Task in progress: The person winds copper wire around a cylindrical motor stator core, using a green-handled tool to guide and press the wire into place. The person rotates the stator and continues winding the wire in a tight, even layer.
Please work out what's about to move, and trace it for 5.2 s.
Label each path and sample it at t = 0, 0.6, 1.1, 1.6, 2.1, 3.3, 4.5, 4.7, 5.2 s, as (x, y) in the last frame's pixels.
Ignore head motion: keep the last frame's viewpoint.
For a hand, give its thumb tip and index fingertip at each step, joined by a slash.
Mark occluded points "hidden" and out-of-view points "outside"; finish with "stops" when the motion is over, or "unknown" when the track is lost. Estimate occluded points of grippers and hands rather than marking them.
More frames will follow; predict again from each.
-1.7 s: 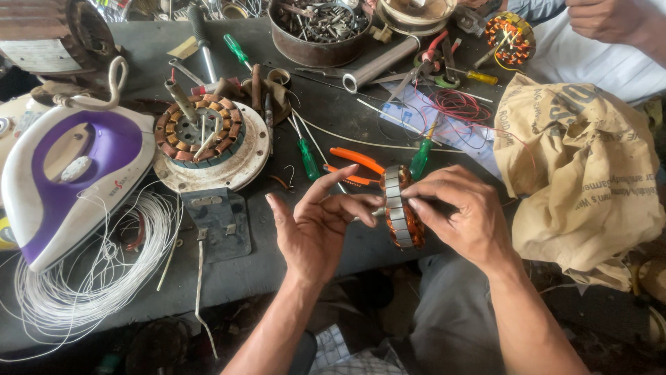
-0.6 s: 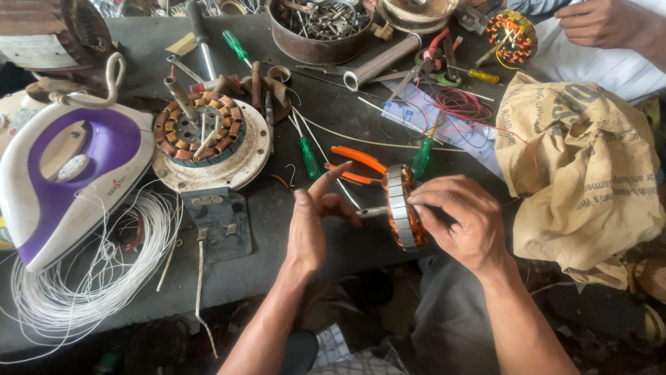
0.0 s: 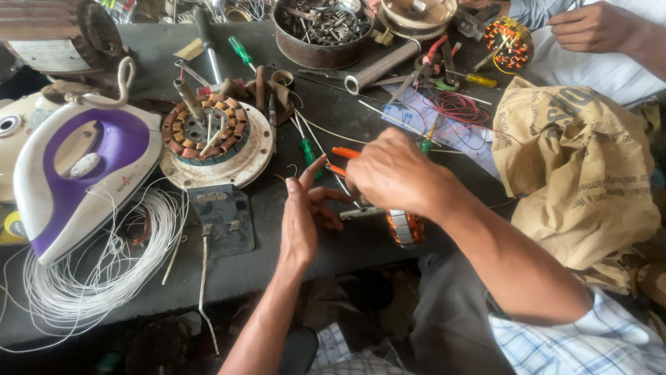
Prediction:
copper-wound motor stator with shaft: (405, 221) (405, 221) (403, 207) (402, 207) (403, 203) (406, 220) (398, 209) (399, 206) (399, 204)
thin copper winding wire: hidden hidden (377, 183) (377, 186) hidden hidden (361, 218) (364, 220) hidden
left hand: (285, 183)/(321, 158) (324, 231)/(340, 161) (355, 228)/(350, 151) (360, 230)/(348, 157) (293, 197)/(346, 142) (302, 181)/(321, 151) (358, 270)/(338, 180) (363, 271)/(343, 179) (327, 265)/(345, 176)
right hand: (364, 190)/(359, 189) (369, 172)/(362, 166) (402, 186)/(398, 173) (398, 180)/(394, 166) (419, 196)/(412, 182) (368, 194)/(360, 177) (387, 179)/(382, 171) (404, 187)/(397, 177) (413, 196)/(410, 188)

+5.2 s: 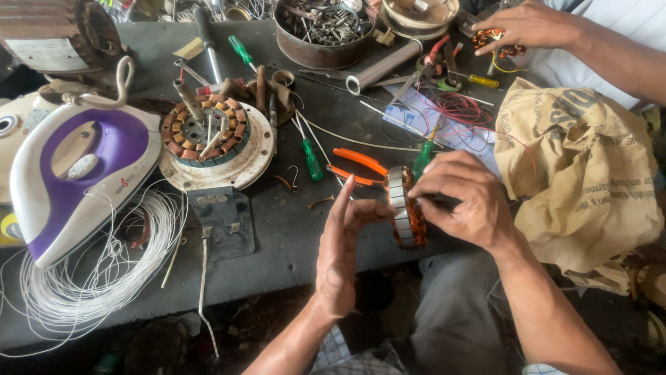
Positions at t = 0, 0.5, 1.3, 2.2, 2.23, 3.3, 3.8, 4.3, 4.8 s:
thin copper winding wire: hidden hidden hidden hidden hidden hidden (307, 189) (349, 192) (364, 183)
left hand: (332, 270)/(351, 178) (326, 234)/(338, 171) (255, 197)/(322, 170) (272, 189)/(345, 170) (271, 188)/(346, 169) (266, 181)/(341, 177) (241, 181)/(322, 158) (349, 197)/(348, 176) (378, 201)/(355, 170)
right hand: (420, 199)/(416, 191) (423, 201)/(419, 192) (363, 189)/(348, 184) (389, 179)/(383, 171) (391, 181)/(387, 173) (413, 191)/(410, 182) (360, 195)/(353, 193) (358, 185)/(354, 176) (371, 173)/(368, 166)

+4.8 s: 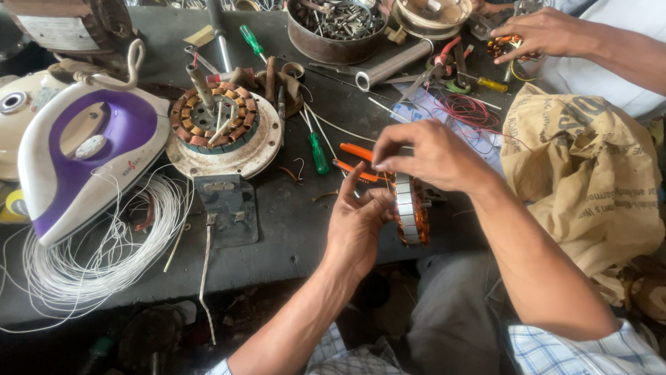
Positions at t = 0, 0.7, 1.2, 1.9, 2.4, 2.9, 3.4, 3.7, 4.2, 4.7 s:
thin copper winding wire: (373, 179) hidden hidden hidden (326, 176) (351, 186) hidden hidden hidden hidden
left hand: (386, 197)/(362, 166) (378, 187)/(362, 158) (378, 196)/(371, 163) (353, 197)/(349, 144) (330, 181)/(315, 147) (304, 189)/(359, 178) (314, 204)/(350, 164) (325, 222)/(351, 163) (277, 182)/(354, 164) (292, 171)/(353, 169)
right hand: (381, 169)/(377, 161) (424, 199)/(424, 187) (426, 204)/(426, 196) (424, 184)/(423, 174) (372, 197)/(366, 192) (365, 180)/(362, 172) (401, 176)/(399, 166) (422, 189)/(423, 178) (425, 202)/(428, 193) (414, 187)/(414, 177)

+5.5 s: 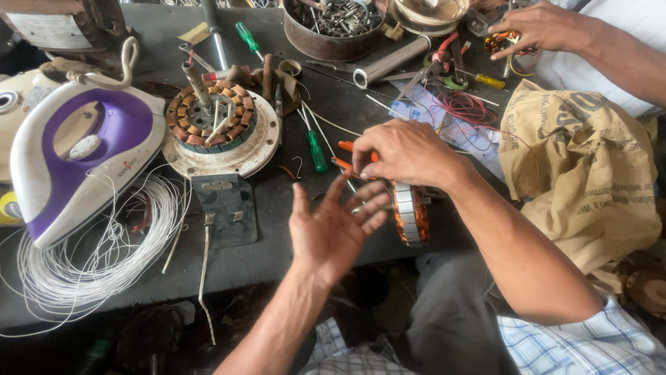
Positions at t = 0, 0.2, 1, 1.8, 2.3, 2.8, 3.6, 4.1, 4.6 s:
thin copper winding wire: hidden (360, 176) (362, 187) hidden hidden hidden hidden (358, 246) (356, 249)
left hand: (290, 184)/(355, 169) (362, 189)/(362, 167) (390, 190)/(361, 151) (367, 185)/(366, 151) (371, 188)/(363, 162) (368, 188)/(362, 165) (364, 187)/(362, 167) stops
right hand: (366, 175)/(363, 167) (372, 169)/(367, 161) (423, 181)/(424, 173) (424, 204)/(426, 193) (456, 202)/(458, 192) (437, 275)/(459, 247) (465, 314)/(474, 291) (495, 297)/(496, 291) (452, 268)/(449, 244)

